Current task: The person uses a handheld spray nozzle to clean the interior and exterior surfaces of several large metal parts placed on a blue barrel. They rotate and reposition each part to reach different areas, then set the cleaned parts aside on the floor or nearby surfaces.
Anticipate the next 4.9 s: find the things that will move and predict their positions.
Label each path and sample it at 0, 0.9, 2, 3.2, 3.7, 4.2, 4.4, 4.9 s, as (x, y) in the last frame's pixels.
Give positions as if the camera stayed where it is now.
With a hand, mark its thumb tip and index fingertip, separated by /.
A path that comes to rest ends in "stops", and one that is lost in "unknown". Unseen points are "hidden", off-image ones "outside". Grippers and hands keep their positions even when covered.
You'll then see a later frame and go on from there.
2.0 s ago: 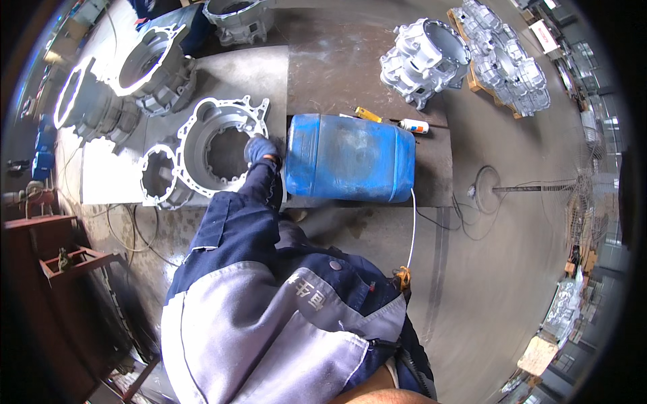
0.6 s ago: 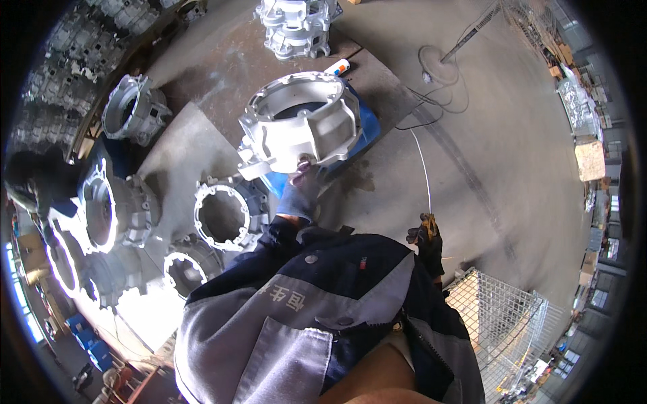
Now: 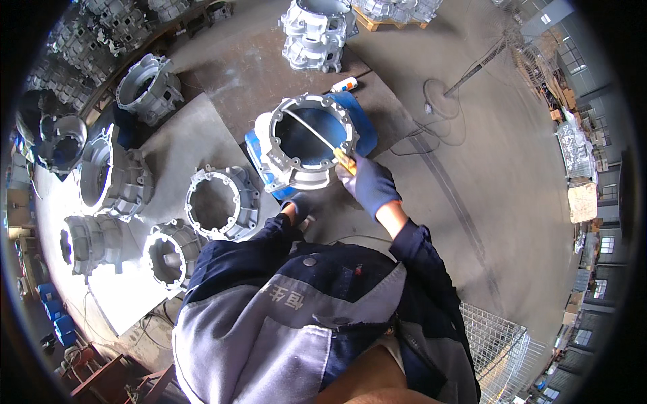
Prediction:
orange spray gun with long nozzle: (345, 161) (393, 227) (377, 238) (380, 234) (370, 229) (377, 232) stops
left hand: (314, 202)/(317, 193) (312, 175)/(306, 155) (321, 161)/(307, 155) (319, 153)/(308, 147) (319, 152)/(307, 146) (319, 155)/(308, 149) (324, 155)/(314, 150) (319, 155)/(309, 148)
right hand: (337, 170)/(352, 162) (384, 234)/(393, 235) (371, 248)/(379, 242) (371, 236)/(366, 237) (360, 240)/(359, 233) (368, 237)/(366, 234) stops

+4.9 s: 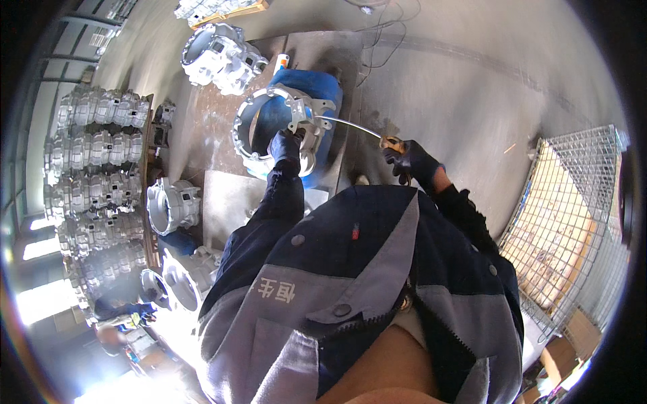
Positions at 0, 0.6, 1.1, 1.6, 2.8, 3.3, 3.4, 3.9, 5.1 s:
orange spray gun with long nozzle: (392, 144) (389, 137) (371, 140) (287, 108) (411, 153) (404, 148) (407, 146) (419, 142) (400, 157)
left hand: (302, 133)/(293, 135) (271, 143)/(264, 141) (303, 221)/(302, 225) (288, 200)/(280, 203) (304, 143)/(289, 142) (298, 141)/(287, 139) (298, 142)/(287, 141) (292, 126)/(287, 123) (307, 137)/(293, 140)
right hand: (387, 157)/(387, 156) (383, 151)/(395, 140) (366, 154)/(377, 139) (289, 120)/(295, 104) (410, 160)/(405, 166) (407, 152)/(403, 156) (407, 153)/(404, 160) (414, 160)/(409, 155) (396, 169)/(390, 165)

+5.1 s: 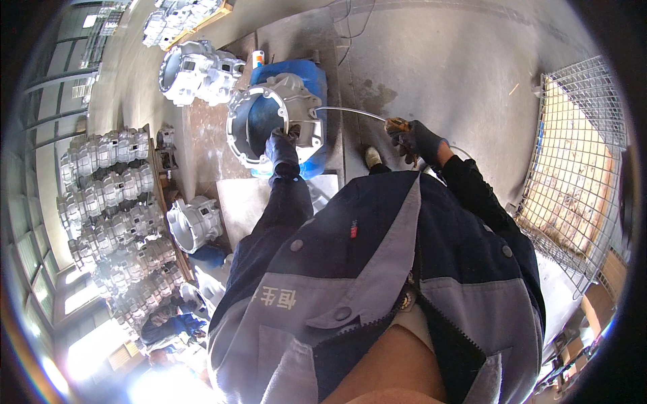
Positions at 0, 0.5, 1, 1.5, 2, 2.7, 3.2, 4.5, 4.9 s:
silver ring-shaped metal housing: (275, 121) (275, 123) (272, 125) (272, 125) (277, 124) (276, 116) (262, 125) (261, 110) (260, 110)
orange spray gun with long nozzle: (397, 125) (394, 123) (376, 132) (269, 132) (374, 92) (445, 116) (334, 102) (343, 107) (360, 94)
left hand: (298, 128)/(286, 134) (299, 129)/(286, 132) (254, 173)/(249, 171) (276, 195)/(275, 191) (256, 87)/(258, 83) (271, 33)/(272, 30) (219, 131)/(223, 124) (215, 71)/(209, 66) (211, 72)/(209, 70)
right hand: (396, 138)/(389, 136) (394, 134)/(390, 136) (375, 145)/(380, 124) (278, 134)/(278, 121) (371, 97)/(379, 89) (437, 128)/(444, 115) (344, 113)/(336, 107) (343, 117)/(345, 114) (360, 104)/(365, 99)

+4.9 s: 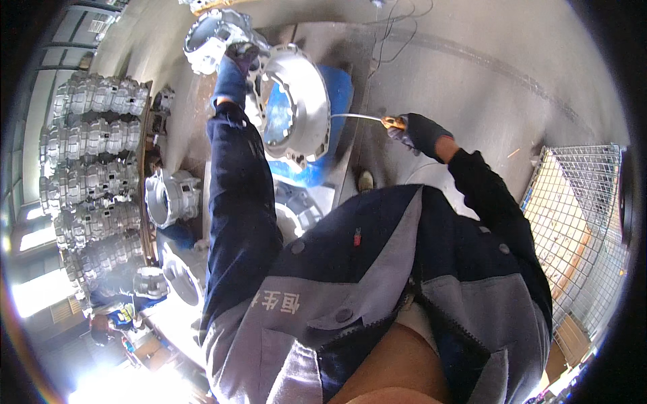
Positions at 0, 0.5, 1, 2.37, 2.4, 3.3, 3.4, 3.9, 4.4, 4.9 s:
orange spray gun with long nozzle: (393, 123) (377, 102) (407, 138) (395, 143) (397, 142) (379, 123) (384, 113) (374, 99) (382, 91) (381, 91)
left hand: (256, 49)/(253, 45) (252, 53)/(247, 53) (252, 55)/(246, 53) (241, 55)/(240, 59) (240, 55)/(239, 59) (243, 57)/(239, 58) (243, 58)/(237, 58) (245, 59)/(239, 59) (246, 60)/(244, 60) (249, 58)/(246, 59)
right hand: (392, 133)/(395, 129) (374, 117)/(373, 115) (406, 152)/(406, 146) (406, 164)/(406, 142) (407, 163)/(406, 141) (382, 143)/(390, 129) (380, 135)/(387, 123) (367, 111)/(375, 108) (368, 105)/(370, 105) (372, 104)/(373, 107)

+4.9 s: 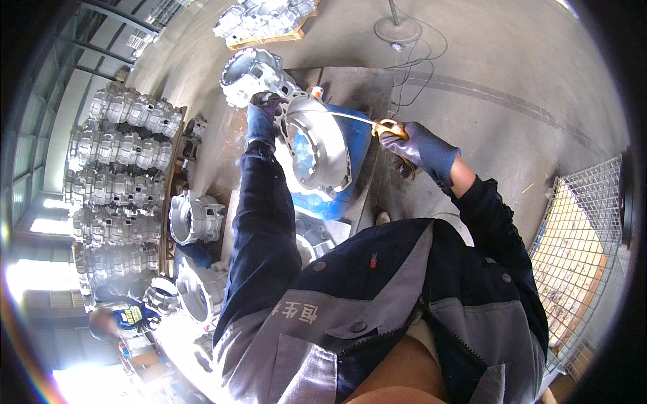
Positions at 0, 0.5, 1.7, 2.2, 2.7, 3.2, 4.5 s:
orange spray gun with long nozzle: (388, 128) (383, 126) (382, 112) (385, 110) (381, 111) (390, 120) (390, 128)
right hand: (380, 139)/(382, 143) (377, 137)/(380, 142) (377, 119)/(376, 121) (372, 115)/(375, 116) (372, 118)/(371, 124) (382, 126)/(382, 130) (384, 132)/(385, 139)

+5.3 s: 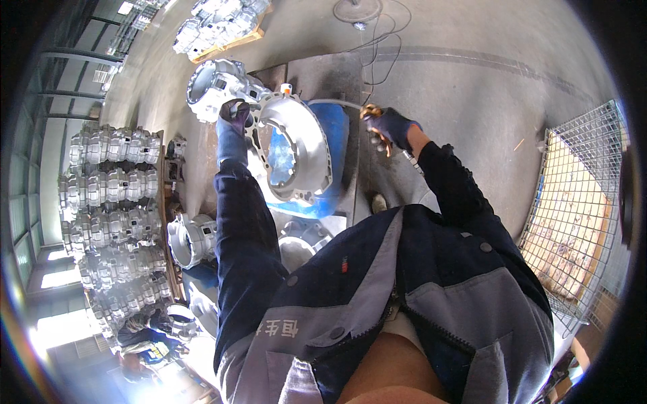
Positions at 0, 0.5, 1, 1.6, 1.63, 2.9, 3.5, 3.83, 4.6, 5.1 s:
orange spray gun with long nozzle: (370, 112) (363, 112) (381, 142) (407, 186) (408, 187) (390, 168) (385, 160) (372, 150) (383, 127) (377, 132)
right hand: (362, 120)/(364, 125) (355, 120)/(361, 128) (378, 150)/(378, 153) (403, 204)/(406, 191) (404, 205)/(405, 192) (397, 193)/(396, 169) (393, 177)/(391, 159) (378, 160)/(379, 148) (374, 150)/(381, 142) (374, 147)/(381, 142)

